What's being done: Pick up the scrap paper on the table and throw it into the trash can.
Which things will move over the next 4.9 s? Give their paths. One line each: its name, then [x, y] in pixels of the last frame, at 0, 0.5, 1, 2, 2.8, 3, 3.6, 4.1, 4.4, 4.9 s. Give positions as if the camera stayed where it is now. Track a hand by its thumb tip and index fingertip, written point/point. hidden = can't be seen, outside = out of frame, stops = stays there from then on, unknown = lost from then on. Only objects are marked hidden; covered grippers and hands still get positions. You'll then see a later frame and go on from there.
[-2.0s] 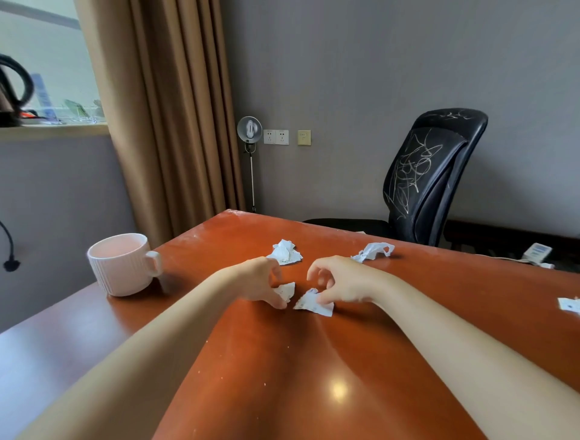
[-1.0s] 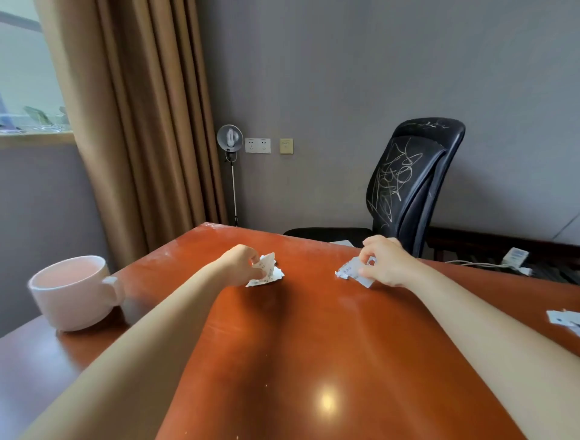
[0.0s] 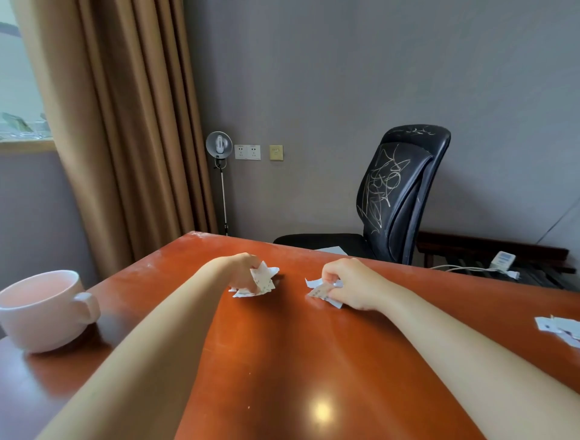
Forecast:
bunch of torn white paper scraps: [258, 280] [259, 271] [145, 314] hidden outside outside hidden hidden hidden hidden
small bunch of white paper scraps: [324, 291] [328, 284] [211, 316] outside outside outside outside hidden hidden hidden
left hand: [257, 291]/[260, 265] [266, 281]/[263, 280] [159, 345]/[167, 308] outside outside outside outside outside unknown
right hand: [326, 288]/[324, 287] [326, 283]/[327, 281] [217, 306]/[209, 288] outside outside outside outside unknown

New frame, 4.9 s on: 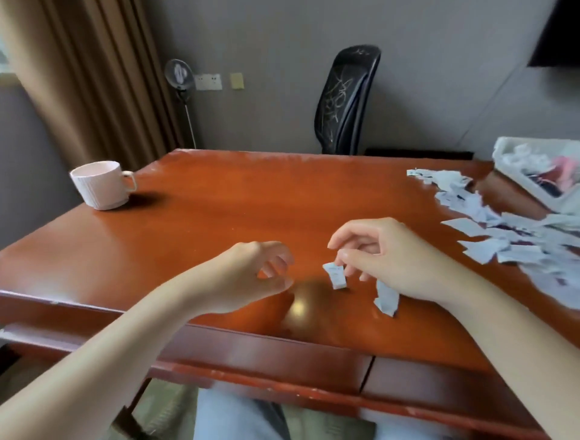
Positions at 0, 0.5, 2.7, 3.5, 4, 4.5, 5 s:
bunch of handwritten paper scraps: [335, 275] [340, 278] [475, 251] [482, 239] [478, 221] [458, 193] [428, 167]
large bunch of crumpled paper scraps: [387, 298] [394, 296] [579, 288] [551, 254] [556, 229] [543, 182] [519, 141]
left hand: [293, 275]/[299, 264] [351, 280]/[352, 263] [476, 261]/[477, 251] [503, 252]/[482, 227] [488, 225]/[474, 221] [471, 190]/[460, 192] [445, 160]/[437, 163]
right hand: [337, 250]/[327, 253] [384, 289]/[375, 265] [576, 290]/[577, 277] [545, 269]/[534, 247] [545, 237]/[551, 234] [530, 189]/[525, 175] [508, 148]/[513, 136]

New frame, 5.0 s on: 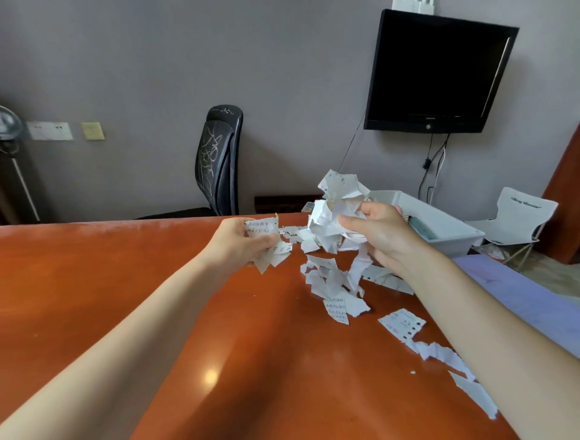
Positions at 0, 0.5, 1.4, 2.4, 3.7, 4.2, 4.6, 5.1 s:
bunch of handwritten paper scraps: [267, 242] [123, 247] hidden hidden hidden hidden hidden hidden
large bunch of crumpled paper scraps: [335, 216] [198, 204] hidden hidden outside outside outside hidden
left hand: [281, 235]/[276, 236] [135, 236]/[136, 240] unknown
right hand: [333, 219]/[333, 209] [200, 210]/[193, 200] unknown

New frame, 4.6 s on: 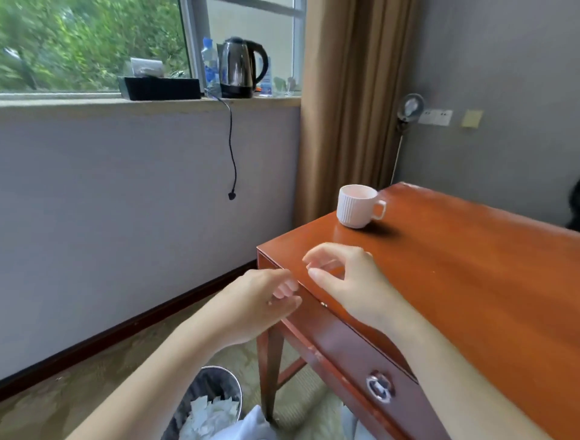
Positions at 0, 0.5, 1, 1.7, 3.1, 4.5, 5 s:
left hand: [301, 295]/[302, 290] outside unknown
right hand: [308, 267]/[299, 265] outside unknown

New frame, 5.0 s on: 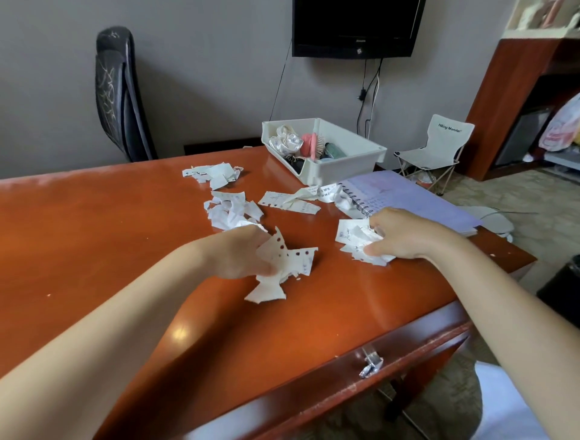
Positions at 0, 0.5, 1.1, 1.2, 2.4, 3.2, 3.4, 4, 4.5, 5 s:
bunch of hole-punched paper scraps: [290, 241] [276, 270] [48, 251] outside hidden hidden hidden hidden hidden hidden
wad of white paper scraps: [362, 240] [355, 233] [197, 219] [137, 225] hidden outside outside outside stops
right hand: [365, 251]/[384, 241] [355, 233]/[352, 207] [201, 221]/[206, 207] [143, 226]/[152, 206] unknown

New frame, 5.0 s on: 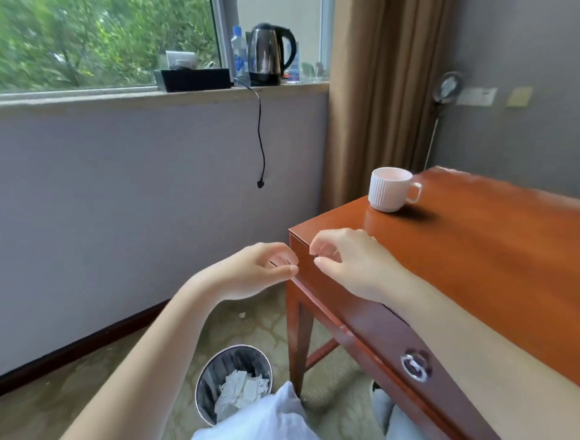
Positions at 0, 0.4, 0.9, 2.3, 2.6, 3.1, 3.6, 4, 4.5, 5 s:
left hand: [298, 265]/[302, 267] [505, 270]/[503, 270] outside unknown
right hand: [314, 255]/[306, 252] [545, 281]/[527, 272] outside unknown

